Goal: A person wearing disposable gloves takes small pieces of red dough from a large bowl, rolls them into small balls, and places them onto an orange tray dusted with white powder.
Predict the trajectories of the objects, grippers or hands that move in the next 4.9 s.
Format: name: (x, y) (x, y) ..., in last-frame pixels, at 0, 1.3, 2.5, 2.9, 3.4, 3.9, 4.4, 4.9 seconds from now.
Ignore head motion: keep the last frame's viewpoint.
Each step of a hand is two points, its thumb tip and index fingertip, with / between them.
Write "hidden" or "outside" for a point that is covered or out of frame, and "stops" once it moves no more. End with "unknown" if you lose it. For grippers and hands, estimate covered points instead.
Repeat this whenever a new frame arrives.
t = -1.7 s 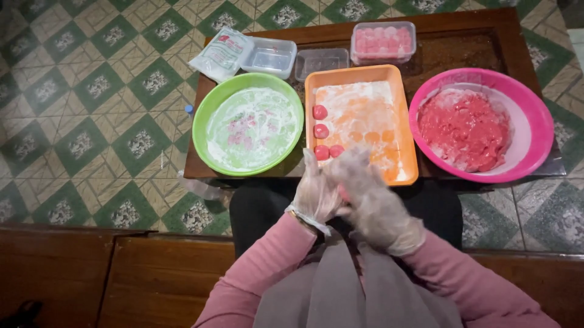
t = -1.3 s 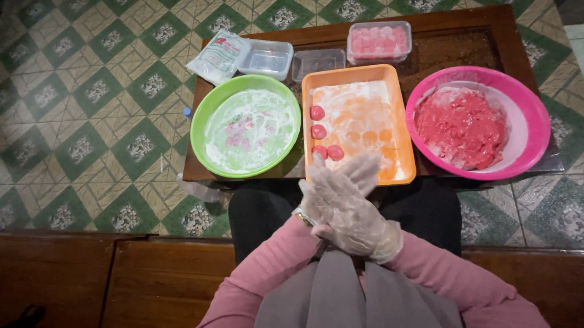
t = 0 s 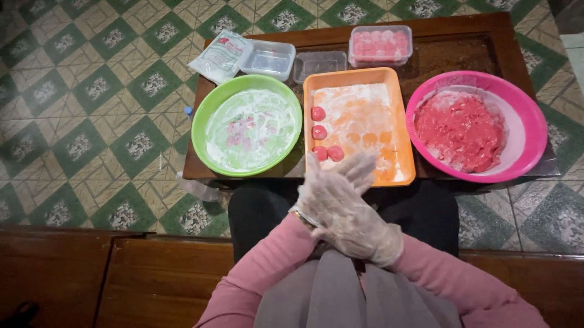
red dough ball: hidden hidden hidden (366, 180) (352, 189) stops
left hand: (309, 149)/(348, 147) (306, 159)/(361, 155) (313, 145)/(375, 167) (327, 158)/(369, 165) (322, 165)/(355, 153) (290, 148)/(352, 139) (306, 149)/(358, 142) (307, 163)/(363, 155)
right hand: (306, 234)/(301, 190) (304, 240)/(301, 199) (306, 214)/(317, 168) (344, 193)/(349, 144) (338, 212)/(346, 162) (308, 242)/(310, 189) (302, 241)/(300, 166) (318, 202)/(334, 144)

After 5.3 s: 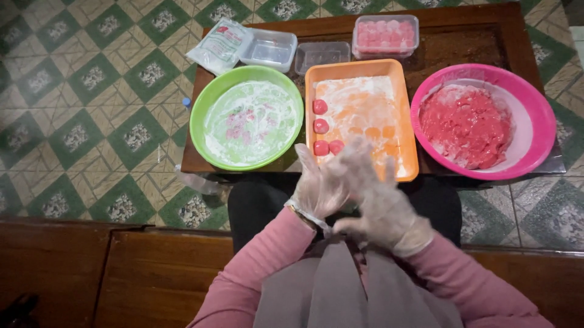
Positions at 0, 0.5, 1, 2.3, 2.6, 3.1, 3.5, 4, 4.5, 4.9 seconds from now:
left hand: (290, 152)/(349, 141) (291, 155)/(357, 142) (299, 209)/(311, 141) (291, 181)/(320, 182) stops
right hand: (330, 234)/(335, 167) (306, 264)/(298, 189) (311, 222)/(315, 154) (364, 161)/(361, 146) (366, 163)/(366, 144) (361, 162)/(362, 149) (352, 172)/(347, 147) (344, 160)/(353, 159) (339, 165)/(347, 164) (343, 164)/(347, 161)

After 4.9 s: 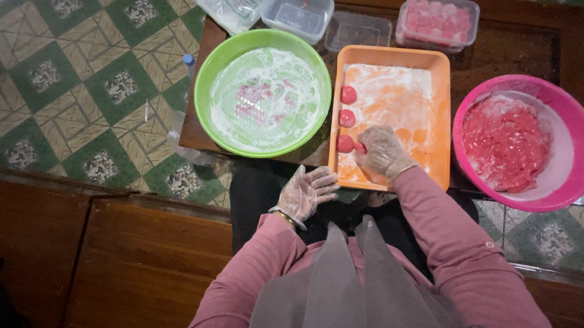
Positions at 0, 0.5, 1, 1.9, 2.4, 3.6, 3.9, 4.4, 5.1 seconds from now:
red dough ball: (360, 147) (361, 146) (362, 145) (378, 159) hidden hidden hidden hidden (370, 191)
left hand: (301, 165)/(329, 169) (300, 164)/(328, 165) (302, 163)/(328, 164) (340, 154)/(358, 153) (369, 155)/(375, 155) (315, 125)/(363, 123) (332, 132)/(373, 128) (318, 176)/(317, 136) (341, 145)/(369, 153)
right hand: (356, 152)/(361, 149) (353, 161)/(360, 159) (364, 157)/(363, 145) (360, 172)/(367, 152) (350, 162)/(356, 134) (331, 195)/(326, 176) (323, 191)/(313, 151) (316, 202)/(327, 142) (349, 192)/(349, 171)

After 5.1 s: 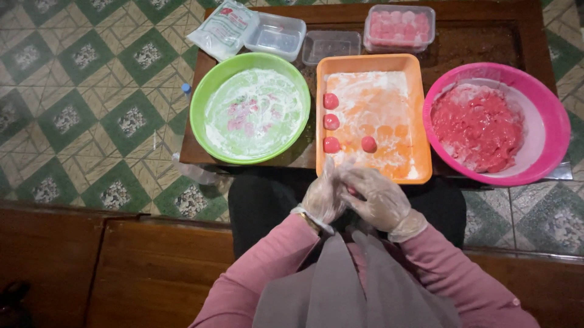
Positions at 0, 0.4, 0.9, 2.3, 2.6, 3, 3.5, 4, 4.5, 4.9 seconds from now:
red dough ball: (352, 191) (361, 160) (343, 151) (348, 155) (350, 144) stops
left hand: (328, 153)/(355, 158) (321, 166)/(328, 166) (312, 173)/(321, 174) (348, 169)/(345, 155) (317, 175)/(313, 158) (318, 186)/(316, 169) (316, 186)/(315, 170) (310, 185)/(310, 171) (307, 183)/(307, 169) (304, 180)/(304, 163)
right hand: (338, 195)/(336, 176) (348, 161)/(347, 152) (342, 160)/(337, 143) (360, 164)/(365, 148) (448, 143)/(447, 137) (447, 146)/(450, 138) (471, 119)/(465, 120) (430, 110)/(432, 115) (468, 95)/(463, 94) (467, 92)/(455, 94)

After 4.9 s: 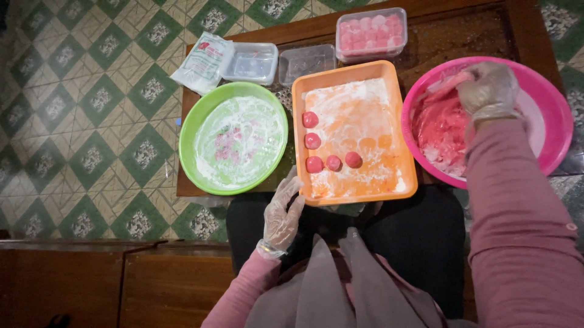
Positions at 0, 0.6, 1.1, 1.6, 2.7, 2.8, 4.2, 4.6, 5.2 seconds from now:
piece of red dough: (459, 80) (468, 71) (485, 56) (528, 13) (541, 26) (501, 53) (344, 189) stops
left hand: (303, 198)/(300, 181) (298, 199)/(298, 186) (295, 196)/(296, 183) (292, 195)/(294, 181) (303, 184)/(312, 177) (308, 179)/(318, 172) (326, 165)/(348, 159) (342, 185)/(355, 168) (337, 176)/(349, 155)
right hand: (469, 81)/(456, 85) (460, 82)/(461, 73) (480, 65)/(474, 58) (531, 34)/(521, 33) (512, 39)/(524, 32) (477, 59)/(486, 57) (300, 235)/(296, 192) (304, 230)/(304, 160) (351, 195)/(352, 185)

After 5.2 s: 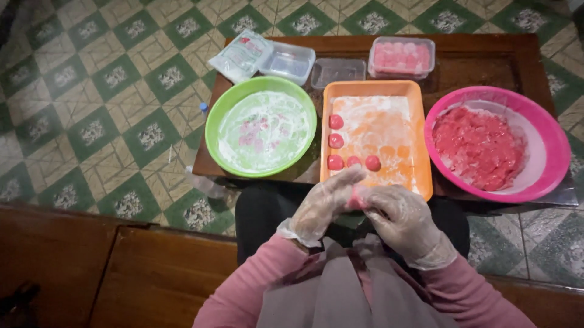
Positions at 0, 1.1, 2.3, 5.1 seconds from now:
piece of red dough: (357, 200) (344, 206) (321, 202) hidden
left hand: (349, 188)/(361, 171) (364, 212)/(361, 207) (325, 200)/(330, 178) (285, 155)/(343, 149)
right hand: (358, 208)/(361, 199) (356, 217)/(354, 214) (508, 150)/(513, 142) (319, 221)/(321, 183)

